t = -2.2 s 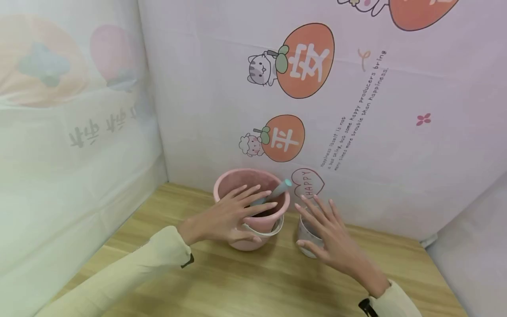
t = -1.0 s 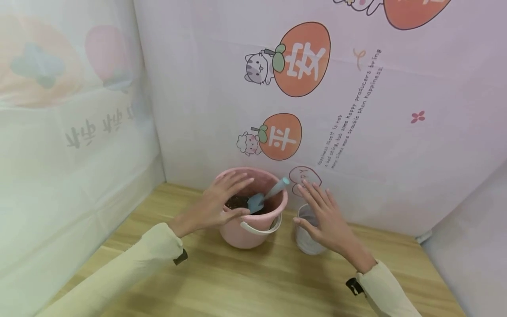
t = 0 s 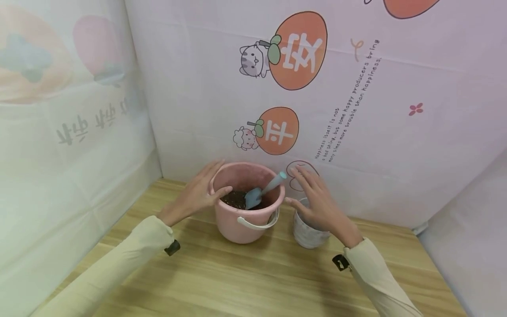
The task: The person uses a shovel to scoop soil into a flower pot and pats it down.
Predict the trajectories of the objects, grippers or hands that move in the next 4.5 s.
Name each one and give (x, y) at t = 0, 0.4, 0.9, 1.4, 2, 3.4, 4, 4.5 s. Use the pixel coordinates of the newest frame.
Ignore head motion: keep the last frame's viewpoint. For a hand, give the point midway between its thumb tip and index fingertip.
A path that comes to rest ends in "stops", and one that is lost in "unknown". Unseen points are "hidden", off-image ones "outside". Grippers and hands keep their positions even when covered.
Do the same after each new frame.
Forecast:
left hand: (233, 173) (231, 172) (228, 171) (224, 168) (219, 173) stops
right hand: (294, 185) (290, 180) (285, 176) (282, 176) (278, 181) (274, 181) (276, 174) (275, 176)

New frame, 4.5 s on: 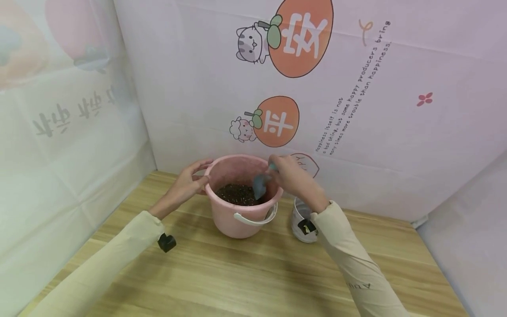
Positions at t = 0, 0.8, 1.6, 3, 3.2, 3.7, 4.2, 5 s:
small light blue shovel: (265, 179) (259, 184) (258, 185) (256, 188) (254, 188) (247, 187) stops
right hand: (274, 171) (266, 175) (267, 178) (264, 186) (260, 189) (265, 187) (265, 186) (270, 181)

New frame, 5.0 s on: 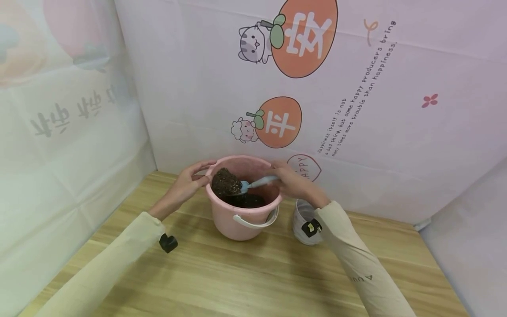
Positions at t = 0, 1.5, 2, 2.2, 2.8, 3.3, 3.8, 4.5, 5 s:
small light blue shovel: (250, 185) (264, 179) (266, 178) (268, 176) (277, 173) (287, 174) (298, 174) (316, 179) (326, 184)
left hand: (218, 170) (218, 168) (217, 161) (218, 161) (228, 161) (239, 165) (246, 168) (268, 176) (284, 187)
right hand: (272, 182) (286, 179) (288, 179) (289, 179) (301, 176) (309, 177) (322, 178) (340, 185) (349, 189)

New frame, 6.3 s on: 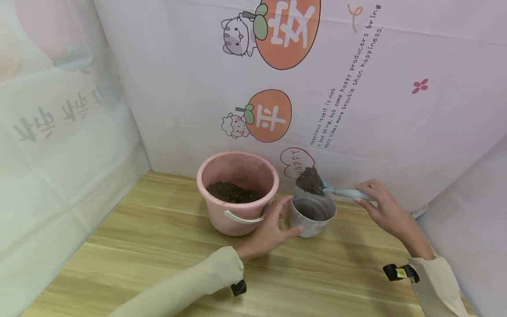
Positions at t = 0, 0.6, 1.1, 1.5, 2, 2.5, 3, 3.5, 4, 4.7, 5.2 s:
small light blue shovel: (334, 191) (336, 200) (336, 207) (332, 209) (330, 208) (330, 206) (329, 206) (331, 206) (331, 205) (334, 201) (328, 186)
left hand: (303, 210) (306, 209) (309, 210) (313, 210) (314, 214) (312, 216) (308, 217) (308, 206) (303, 201) stops
right hand: (358, 196) (360, 204) (362, 209) (356, 210) (352, 206) (352, 205) (353, 207) (358, 208) (357, 209) (361, 201) (355, 187)

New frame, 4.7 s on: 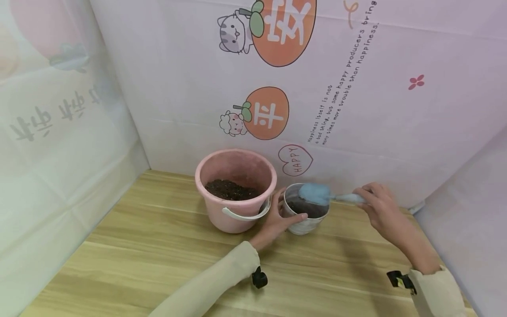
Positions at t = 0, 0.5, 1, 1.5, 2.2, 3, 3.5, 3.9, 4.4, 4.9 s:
small light blue shovel: (332, 197) (326, 183) (315, 171) (299, 168) (288, 168) (271, 170) (264, 173) (263, 175) stops
left hand: (300, 200) (300, 199) (299, 200) (298, 200) (296, 200) (297, 204) (296, 208) (294, 209) (295, 217) (294, 220)
right hand: (358, 197) (353, 184) (344, 175) (326, 170) (314, 168) (295, 166) (288, 168) (287, 168) stops

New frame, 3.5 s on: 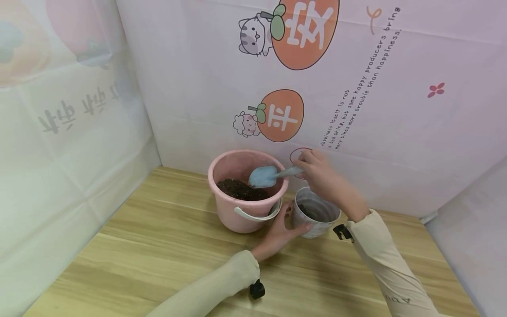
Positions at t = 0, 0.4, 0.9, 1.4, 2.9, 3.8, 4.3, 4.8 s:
small light blue shovel: (277, 174) (276, 176) (275, 177) (274, 177) (264, 180) (264, 182) (260, 187) (256, 187)
left hand: (307, 211) (305, 212) (307, 220) (306, 223) (270, 191) (233, 172) stops
right hand: (301, 170) (300, 171) (298, 172) (297, 172) (284, 175) (281, 177) (271, 185) (275, 181)

